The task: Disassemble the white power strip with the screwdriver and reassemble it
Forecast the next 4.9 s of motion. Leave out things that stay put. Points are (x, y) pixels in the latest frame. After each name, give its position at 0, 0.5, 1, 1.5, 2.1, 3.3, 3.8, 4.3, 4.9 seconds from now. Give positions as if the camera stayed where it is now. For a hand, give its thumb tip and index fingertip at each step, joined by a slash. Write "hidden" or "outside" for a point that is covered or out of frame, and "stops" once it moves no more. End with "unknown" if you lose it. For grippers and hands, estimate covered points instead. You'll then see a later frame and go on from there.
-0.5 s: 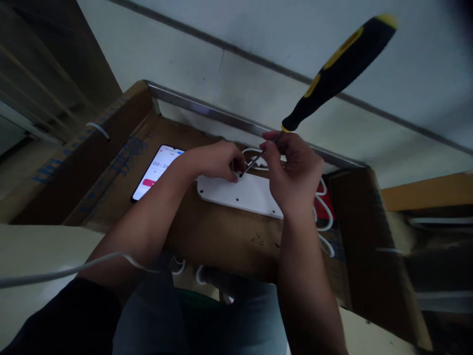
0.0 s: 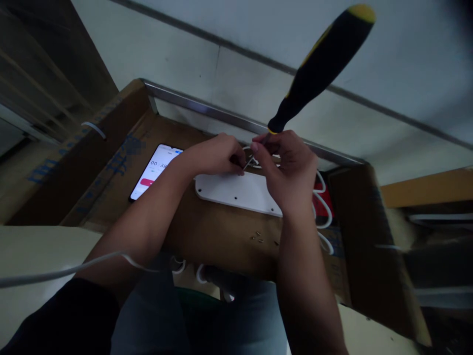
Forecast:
black and yellow screwdriver: (299, 95) (309, 95) (306, 96) (301, 94) (310, 100) (321, 102) (336, 103) (299, 112) (269, 127)
left hand: (239, 171)/(241, 174) (252, 170)/(247, 170) unknown
right hand: (255, 147)/(253, 146) (261, 146)/(263, 140) (259, 146)/(265, 133) (260, 147)/(258, 139) (268, 141)/(261, 139) (274, 139)/(265, 134) (287, 136)/(277, 133) (267, 160)/(254, 159) (253, 172)/(241, 170)

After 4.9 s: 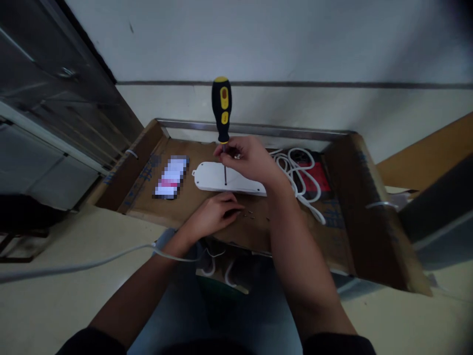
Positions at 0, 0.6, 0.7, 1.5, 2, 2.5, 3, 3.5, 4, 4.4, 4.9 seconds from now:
black and yellow screwdriver: (223, 126) (229, 138) (228, 137) (218, 138) (223, 140) (225, 142) (228, 142) (220, 141) (224, 143) (225, 144) (226, 147)
left hand: (238, 213)/(246, 210) (226, 183)/(228, 177) (225, 180)/(229, 179) (230, 194)/(220, 167) (228, 190)/(223, 170) (226, 181)/(231, 180) stops
right hand: (222, 158)/(215, 159) (222, 164)/(219, 155) (220, 162)/(222, 152) (210, 138)/(219, 126) (224, 154)/(223, 143) (206, 123)/(232, 113) (195, 122)/(228, 116) (196, 122)/(228, 104) (202, 115)/(231, 102) (197, 119)/(226, 105) (206, 117)/(226, 108)

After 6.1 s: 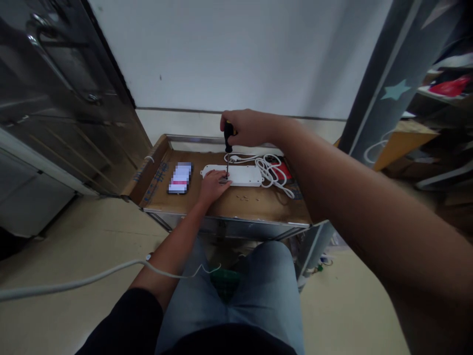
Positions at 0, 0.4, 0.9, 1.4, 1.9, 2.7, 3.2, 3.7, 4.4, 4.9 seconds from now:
black and yellow screwdriver: (228, 144) (231, 142) (230, 142) (234, 140) (234, 137) (231, 137) (233, 134) (232, 135) (231, 133) (236, 134)
right hand: (227, 142)/(222, 131) (229, 135)/(228, 131) (225, 137)/(221, 129) (232, 134)/(223, 119) (221, 139)/(232, 134) (222, 155)/(233, 153) (229, 155)/(226, 157) (228, 160)/(233, 157) (228, 160)/(232, 157) (232, 161)/(232, 160)

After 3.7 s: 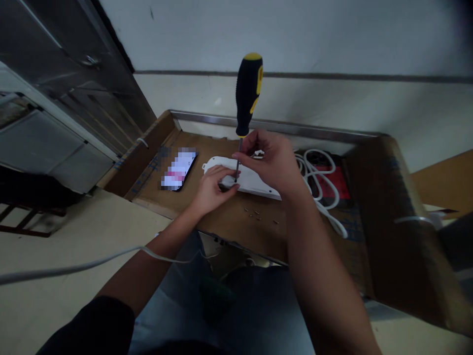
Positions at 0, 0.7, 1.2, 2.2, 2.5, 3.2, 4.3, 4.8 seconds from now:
black and yellow screwdriver: (245, 112) (243, 109) (252, 110) (252, 112) (252, 111) (253, 116) (242, 131) (254, 114)
left hand: (238, 184)/(239, 177) (237, 179)/(239, 178) (244, 189)/(240, 176) (225, 223)/(236, 164) (223, 224)/(235, 164) (238, 175)/(239, 175) stops
right hand: (232, 157)/(242, 152) (231, 157)/(239, 151) (239, 158)/(238, 157) (234, 154)/(248, 151) (232, 155)/(247, 153) (232, 138)/(257, 110) (321, 82)/(289, 48) (238, 112)/(263, 87)

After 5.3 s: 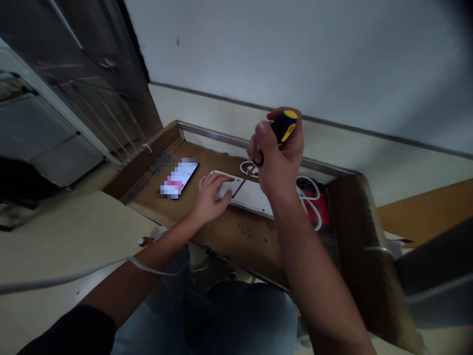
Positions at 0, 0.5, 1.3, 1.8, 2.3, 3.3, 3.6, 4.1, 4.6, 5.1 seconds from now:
black and yellow screwdriver: (269, 145) (260, 144) (263, 145) (260, 145) (252, 145) (252, 144) (251, 144) (251, 143) (253, 146) (253, 137)
left hand: (229, 190)/(234, 183) (242, 205)/(237, 188) (243, 204)/(237, 188) (242, 203)/(237, 189) (234, 190)/(236, 191) (220, 188)/(228, 181) (220, 188)/(228, 182) (221, 188)/(227, 182) (228, 194)/(236, 188) (238, 191)/(234, 192)
right hand: (256, 121)/(263, 122) (274, 98)/(258, 120) (292, 85)/(267, 128) (275, 96)/(262, 126) (262, 107)/(252, 118) (254, 95)/(258, 125) (251, 97)/(250, 123) (260, 85)/(251, 121) (260, 97)/(256, 120) (233, 111)/(254, 113)

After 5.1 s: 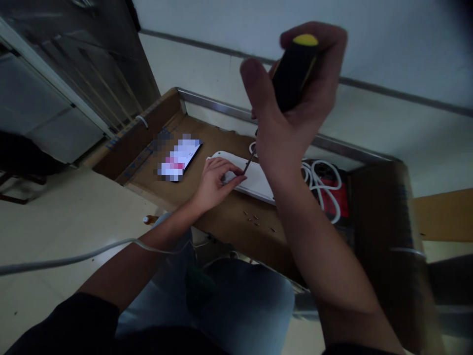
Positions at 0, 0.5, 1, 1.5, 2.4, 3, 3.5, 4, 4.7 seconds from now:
black and yellow screwdriver: (281, 99) (262, 109) (269, 112) (273, 113) (276, 113) (302, 104) (308, 105) (246, 86) (235, 81)
small metal screw: hidden hidden hidden (240, 183) (240, 183) (242, 181) (232, 206) hidden hidden
left hand: (245, 176)/(241, 176) (240, 173)/(243, 173) (231, 177)/(241, 172) (226, 172)/(238, 168) (226, 173)/(238, 169) (241, 182)/(244, 176) (231, 206)/(233, 204) (227, 203)/(233, 197) (216, 164)/(214, 152)
right hand: (254, 46)/(289, 53) (288, 37)/(257, 64) (299, 29)/(264, 73) outside/(267, 79) outside/(266, 79) unknown

